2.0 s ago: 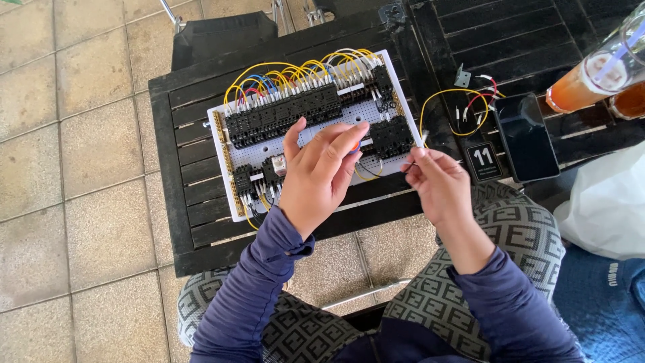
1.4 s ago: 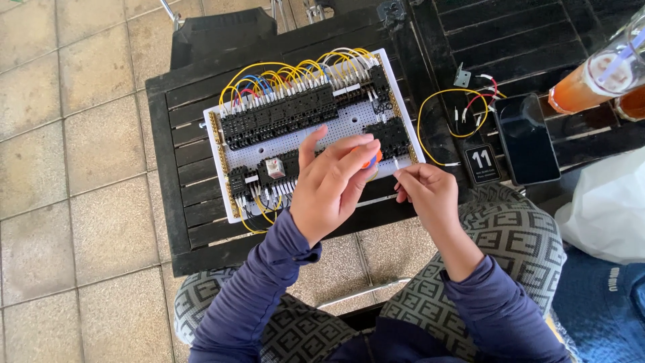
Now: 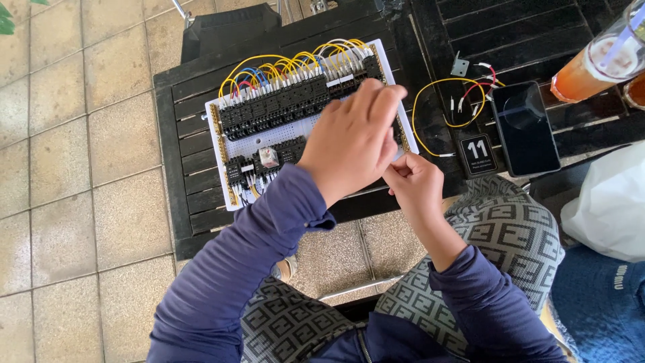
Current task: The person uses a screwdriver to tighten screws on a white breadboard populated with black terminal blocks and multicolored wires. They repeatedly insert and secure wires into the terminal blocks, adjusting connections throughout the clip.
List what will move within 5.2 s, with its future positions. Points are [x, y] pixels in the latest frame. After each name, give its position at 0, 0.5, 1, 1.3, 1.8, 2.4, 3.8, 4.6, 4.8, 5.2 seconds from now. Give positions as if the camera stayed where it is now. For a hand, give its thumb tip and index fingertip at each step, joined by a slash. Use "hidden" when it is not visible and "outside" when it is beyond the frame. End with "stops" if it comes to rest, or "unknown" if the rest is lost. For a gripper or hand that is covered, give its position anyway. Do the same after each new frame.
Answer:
orange and blue screwdriver: hidden hidden hidden hidden hidden hidden hidden [231, 130] [238, 126] [299, 133]
short black wire with white ends: [460, 118] [460, 118] [460, 118] [460, 118] [460, 118] [460, 118] [460, 118] [460, 118] [450, 111] [462, 97]
left hand: [384, 126]/[398, 98] [412, 125]/[433, 76] [425, 118]/[427, 71] [424, 118]/[413, 104] [416, 120]/[423, 77] [399, 119]/[420, 66] [393, 135]/[423, 103] [195, 118]/[168, 91] [226, 121]/[184, 91] [300, 140]/[283, 104]
right hand: [389, 168]/[387, 171] [395, 171]/[396, 180] [392, 166]/[402, 182] [389, 164]/[401, 179] [396, 167]/[410, 180] [391, 164]/[412, 177] [385, 163]/[385, 168] [468, 105]/[470, 100] [437, 112]/[449, 119] [478, 95]/[478, 94]

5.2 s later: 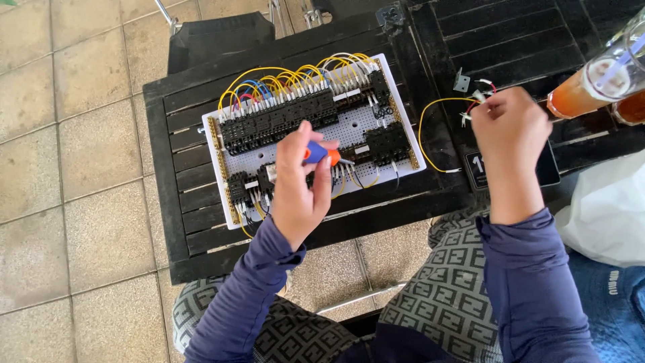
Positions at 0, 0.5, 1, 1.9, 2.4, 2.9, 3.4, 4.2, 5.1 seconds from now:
orange and blue screwdriver: [324, 154] [325, 156] [332, 160] [332, 169] [332, 173] [335, 170] [335, 166] [363, 157] [355, 143]
long yellow wire: [442, 99] [435, 101] [464, 94] [455, 86] [453, 87] [453, 84] [463, 79] stops
short black wire with white ends: [470, 113] [459, 97] [538, 43] [538, 35] [515, 48] [492, 48] [536, 37] hidden hidden
left hand: [324, 161]/[309, 124] [331, 162]/[326, 135] [333, 168]/[331, 144] [334, 178]/[332, 157] [335, 181]/[334, 160] [337, 177]/[334, 155] [338, 174]/[337, 152] [362, 167]/[391, 149] [353, 154]/[382, 130]
right hand: [485, 112]/[485, 111] [473, 92]/[468, 99] [544, 47]/[544, 45] [543, 37]/[538, 36] [522, 48]/[518, 45] [501, 49]/[498, 52] [544, 41]/[539, 43] [379, 171]/[380, 173] [367, 169]/[376, 186]

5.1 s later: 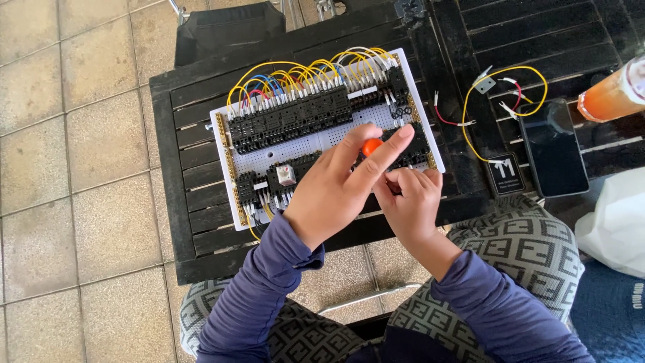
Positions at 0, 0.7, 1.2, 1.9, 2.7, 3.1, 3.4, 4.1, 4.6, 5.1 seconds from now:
orange and blue screwdriver: [372, 148] [372, 153] [373, 154] [373, 161] [378, 157] [377, 169] [380, 158] [368, 144] [366, 154] [370, 148]
left hand: [369, 159]/[404, 137] [373, 163]/[406, 141] [369, 162]/[405, 142] [369, 165]/[388, 130] [379, 166]/[389, 132] [399, 179]/[396, 140] [366, 161]/[390, 135] [371, 160]/[389, 144] [370, 159]/[376, 134] [372, 158]/[384, 131]
right hand: [381, 172]/[390, 191] [380, 174]/[388, 193] [384, 176]/[385, 196] [380, 171]/[380, 184] [387, 174]/[386, 191] [386, 174]/[379, 186] [375, 168]/[381, 187] [374, 171]/[387, 192] [375, 167]/[381, 183] [384, 190]/[381, 185]

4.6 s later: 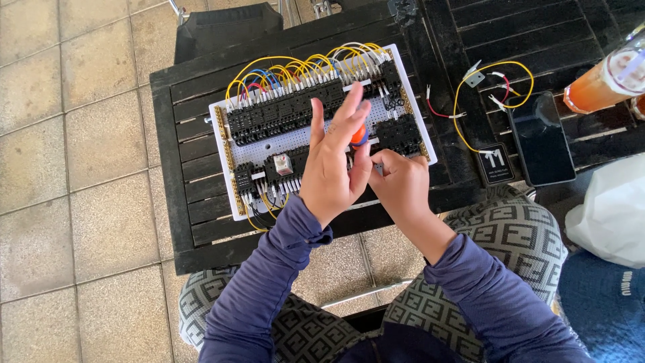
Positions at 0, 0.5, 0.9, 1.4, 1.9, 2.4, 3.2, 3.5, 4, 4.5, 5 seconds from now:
orange and blue screwdriver: [359, 134] [363, 128] [361, 129] [391, 148] hidden hidden hidden hidden hidden hidden hidden
short black wire with white ends: [379, 169] [370, 172] [387, 178] [400, 166] [409, 173] [409, 175] hidden hidden hidden hidden hidden
left hand: [363, 140]/[369, 113] [365, 138]/[375, 110] [368, 136]/[372, 109] [397, 156]/[401, 130] [408, 162]/[420, 145] [420, 131]/[419, 107] [431, 152]/[423, 117] [405, 150]/[421, 112] [412, 149]/[421, 132] [418, 147]/[424, 112] [416, 149]/[427, 110]
right hand: [370, 156]/[375, 171] [378, 177]/[375, 173] [409, 176]/[404, 171] [406, 158]/[424, 145] [396, 168]/[396, 169] [398, 165]/[399, 174] [396, 169]/[404, 182] [393, 171]/[394, 169] [392, 175]/[394, 174] [396, 169]/[402, 175] [389, 170]/[397, 168]

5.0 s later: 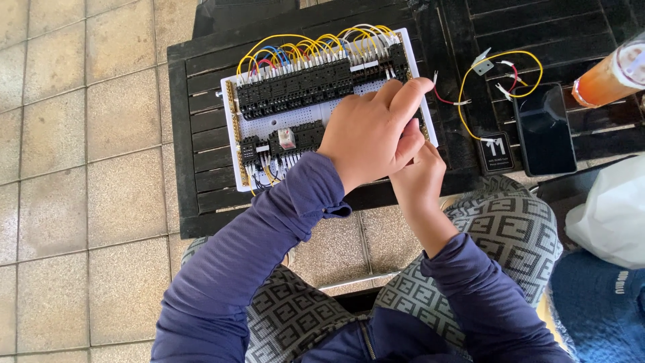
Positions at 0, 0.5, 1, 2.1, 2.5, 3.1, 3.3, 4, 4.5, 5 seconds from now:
left hand: [413, 122]/[426, 83] [416, 123]/[431, 83] [416, 123]/[432, 83] [421, 124]/[427, 75] [411, 120]/[423, 67] [412, 121]/[424, 69] [412, 121]/[421, 68] [417, 123]/[425, 72] [415, 116]/[427, 72] [426, 123]/[427, 89]
right hand: [390, 150]/[399, 149] [384, 138]/[401, 124] [406, 136]/[398, 128] [405, 143]/[421, 125] [400, 151]/[406, 165] [395, 149]/[399, 136] [394, 149]/[404, 127] [395, 148]/[409, 125] [399, 153]/[395, 152] [399, 145]/[407, 154]

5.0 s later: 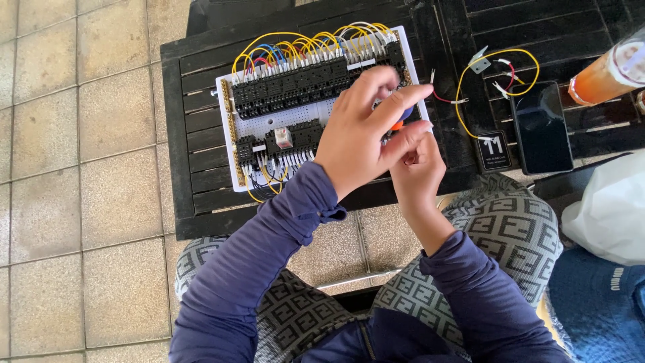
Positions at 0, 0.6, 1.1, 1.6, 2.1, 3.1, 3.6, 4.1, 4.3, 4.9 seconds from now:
orange and blue screwdriver: [399, 119] [401, 103] hidden hidden hidden hidden [184, 270] [102, 205] [160, 188] [247, 147]
short black wire with white ends: hidden [403, 142] hidden hidden hidden [361, 150] stops
left hand: [424, 123]/[425, 88] [390, 110]/[412, 65] [417, 125]/[431, 81] [421, 120]/[442, 86] [419, 121]/[455, 90] unknown
right hand: [396, 145]/[405, 153] [389, 145]/[399, 134] [391, 144]/[398, 138] [392, 144]/[399, 135] [393, 146]/[405, 130] unknown

